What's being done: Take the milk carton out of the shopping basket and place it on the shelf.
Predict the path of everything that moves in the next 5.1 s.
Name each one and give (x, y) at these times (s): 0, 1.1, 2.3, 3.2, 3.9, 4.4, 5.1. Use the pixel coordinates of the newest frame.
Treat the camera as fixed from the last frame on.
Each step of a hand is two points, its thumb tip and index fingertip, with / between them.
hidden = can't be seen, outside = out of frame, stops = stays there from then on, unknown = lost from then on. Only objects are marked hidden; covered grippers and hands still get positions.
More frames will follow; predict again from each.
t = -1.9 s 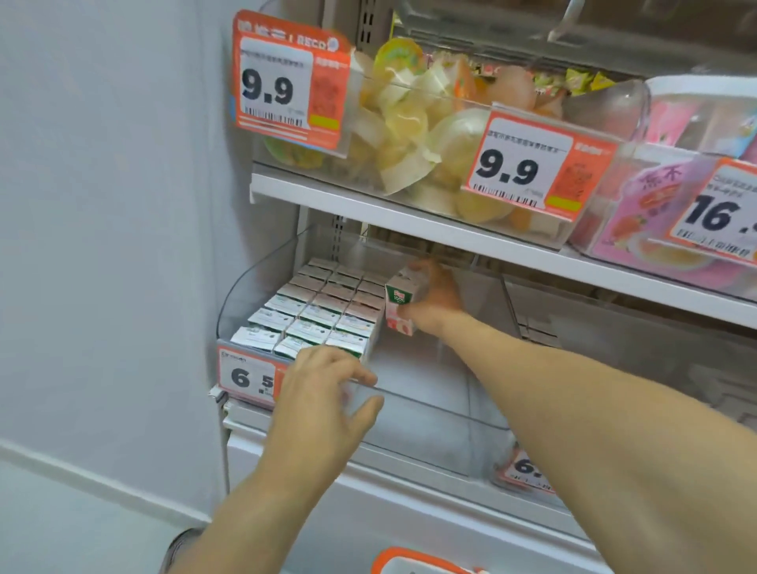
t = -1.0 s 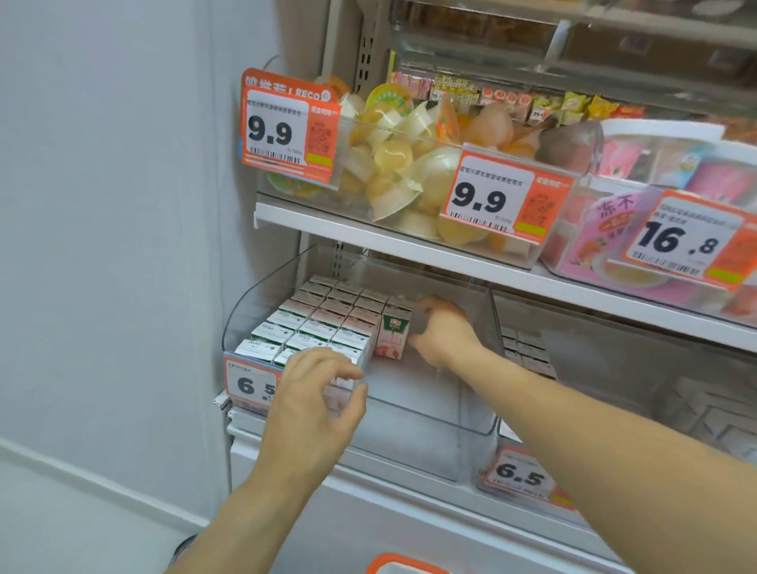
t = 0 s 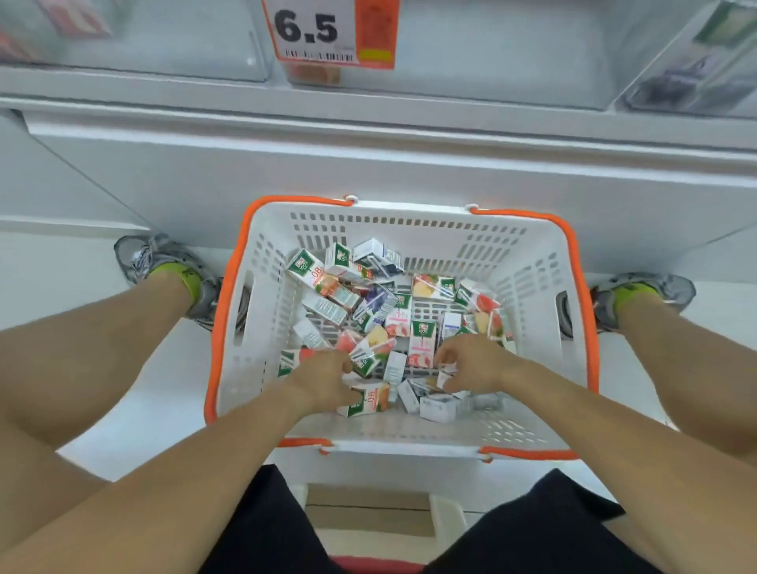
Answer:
orange fruit drink carton: (364, 399) (393, 323) (410, 160) (432, 83) outside outside outside
orange fruit drink carton: (451, 374) (439, 318) (485, 154) (465, 105) outside outside outside
left hand: (358, 396)/(350, 367) (388, 300)/(397, 296) (430, 103)/(403, 123) (460, 61)/(448, 63) outside outside outside
right hand: (443, 387)/(435, 363) (444, 294)/(439, 291) (490, 137)/(449, 133) (482, 50)/(441, 55) (416, 18)/outside outside outside

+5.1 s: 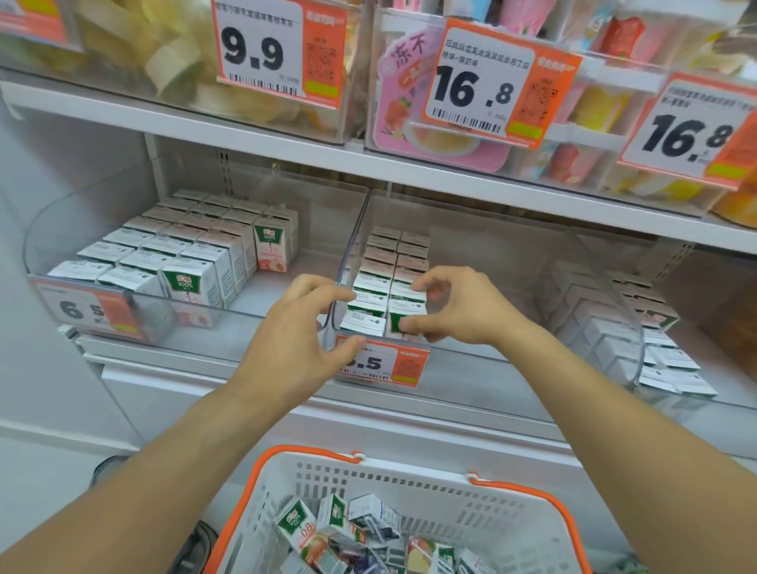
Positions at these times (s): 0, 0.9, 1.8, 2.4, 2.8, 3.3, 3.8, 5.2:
pink peach drink carton: outside outside outside outside (313, 554) (317, 428) (336, 421) (237, 328)
orange fruit drink carton: outside outside outside outside (379, 538) (469, 332) (420, 320) hidden
left hand: (362, 339)/(357, 296) outside outside outside (359, 506)/(334, 519) (358, 390)/(338, 408) (348, 424)/(344, 390) (230, 354)/(234, 313)
right hand: (401, 329)/(414, 292) outside outside outside (388, 521)/(380, 521) (488, 345)/(493, 299) (409, 323)/(414, 291) (230, 326)/(238, 288)

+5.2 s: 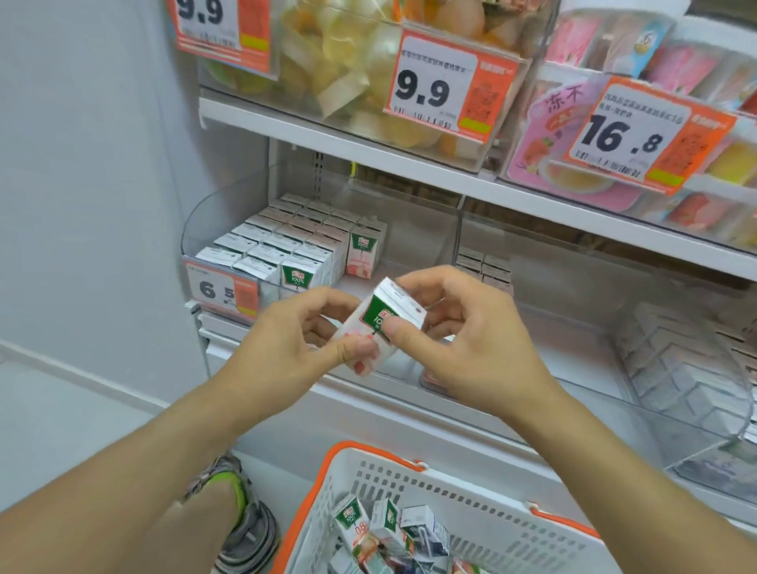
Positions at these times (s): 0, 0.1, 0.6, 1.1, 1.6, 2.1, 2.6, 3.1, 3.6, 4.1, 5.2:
pink peach drink carton: (378, 325) (358, 294) (284, 285) (285, 301) stops
orange fruit drink carton: (355, 525) (355, 525) (355, 525) (355, 525) (355, 525) (356, 522) (363, 544) (392, 555) (484, 504) (648, 453) (633, 444)
purple grape drink carton: (423, 529) (423, 529) (423, 529) (423, 529) (423, 529) (421, 522) (419, 545) (451, 556) (576, 525) outside hidden
left hand: (378, 347)/(374, 312) (344, 334)/(335, 279) (270, 320)/(260, 271) (272, 306)/(263, 266) (368, 558)/(371, 555) (364, 550)/(349, 493) (372, 552)/(359, 523) (416, 523)/(420, 527) (594, 546)/(542, 508) (722, 443)/(713, 444) (729, 446)/(698, 422)
right hand: (384, 323)/(393, 291) (370, 280)/(383, 264) (272, 273)/(289, 258) (313, 283)/(306, 275) (438, 556)/(432, 551) (429, 546)/(428, 505) (420, 568)/(433, 542) (459, 534)/(459, 521) (634, 565)/(574, 521) outside outside/(750, 410)

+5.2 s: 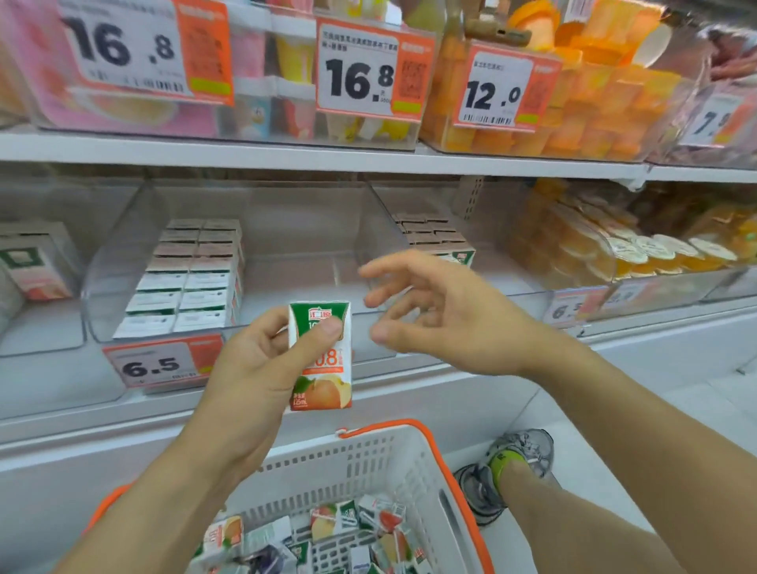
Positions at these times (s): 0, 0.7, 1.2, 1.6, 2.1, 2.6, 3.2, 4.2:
orange fruit drink carton: (321, 355) (277, 246) (258, 244) stops
pink peach drink carton: hidden hidden hidden hidden hidden outside outside (288, 564)
pink peach drink carton: hidden hidden hidden hidden outside outside outside (333, 521)
left hand: (336, 329)/(340, 315) (199, 355)/(192, 332) (195, 351)/(190, 337) (235, 365)/(235, 368) outside outside outside (308, 509)/(315, 515)
right hand: (373, 338)/(362, 287) (287, 246)/(292, 220) (266, 241)/(267, 221) (275, 306)/(272, 306) outside outside outside (339, 518)/(329, 529)

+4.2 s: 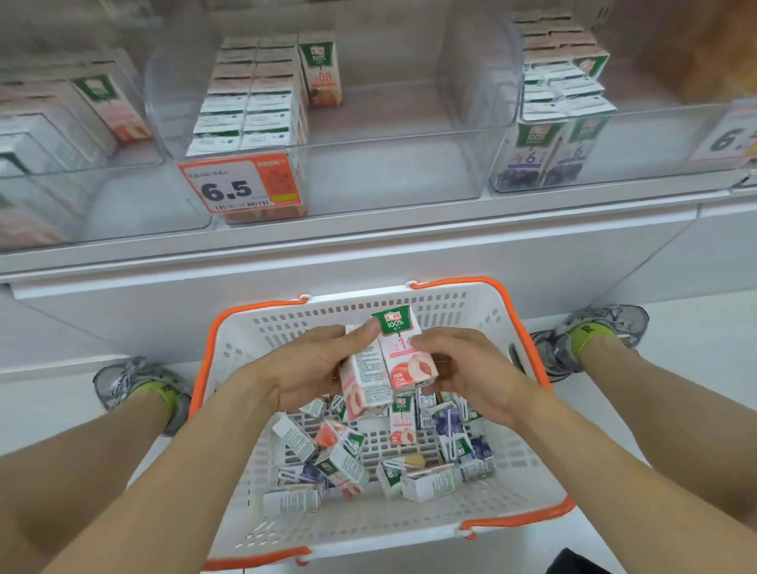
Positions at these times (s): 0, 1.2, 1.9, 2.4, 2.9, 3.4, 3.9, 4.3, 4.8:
pink peach drink carton: (364, 373) (326, 317) (324, 318) (272, 278) outside outside (78, 86) (72, 85) hidden
pink peach drink carton: (405, 347) (377, 311) (360, 316) (296, 337) outside outside (92, 133) (95, 139) (95, 139)
left hand: (381, 330)/(387, 343) (331, 281)/(333, 294) (368, 308)/(357, 292) (298, 343)/(323, 265) outside outside outside outside (198, 312)/(201, 311)
right hand: (410, 344)/(401, 352) (381, 313)/(367, 303) (370, 310)/(354, 301) (313, 358)/(297, 243) (13, 237)/outside (21, 119)/outside (111, 159)/(77, 83) (100, 129)/(96, 74) (241, 307)/(223, 307)

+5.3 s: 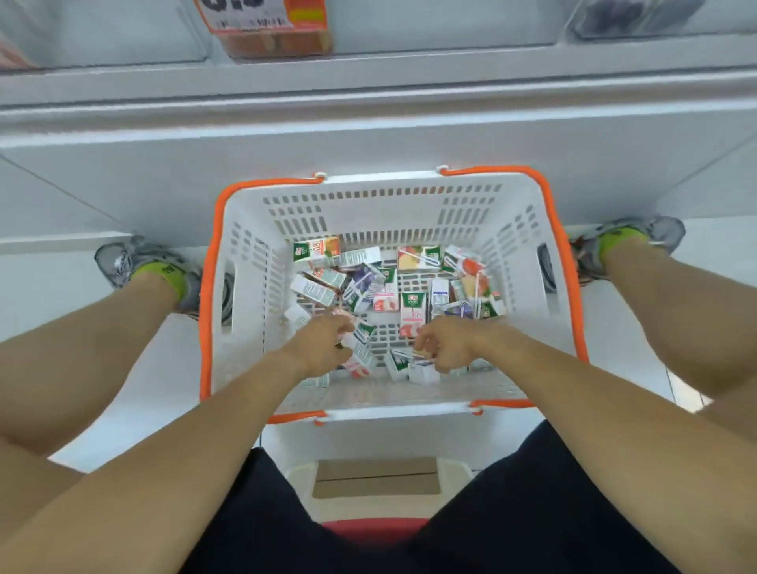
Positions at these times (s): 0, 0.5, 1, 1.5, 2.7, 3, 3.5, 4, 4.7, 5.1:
pink peach drink carton: (355, 335) (357, 345) (358, 318) (324, 253) (277, 45) (300, 36) (307, 34) (292, 39) outside outside
pink peach drink carton: (423, 372) (410, 353) (405, 328) (392, 230) outside outside (358, 0) (317, 90) outside outside
left hand: (348, 351)/(349, 327) (358, 353)/(347, 339) (363, 298)/(351, 305) (337, 208)/(342, 234) (284, 30)/(291, 44) (322, 15)/(327, 23) outside/(356, 31) (325, 102)/(333, 33) outside outside
right hand: (437, 364)/(416, 346) (414, 351)/(415, 345) (411, 326)/(408, 313) (398, 259)/(386, 233) (396, 21)/(374, 23) (390, 40)/(370, 18) (384, 30)/(359, 17) (347, 91)/outside outside outside

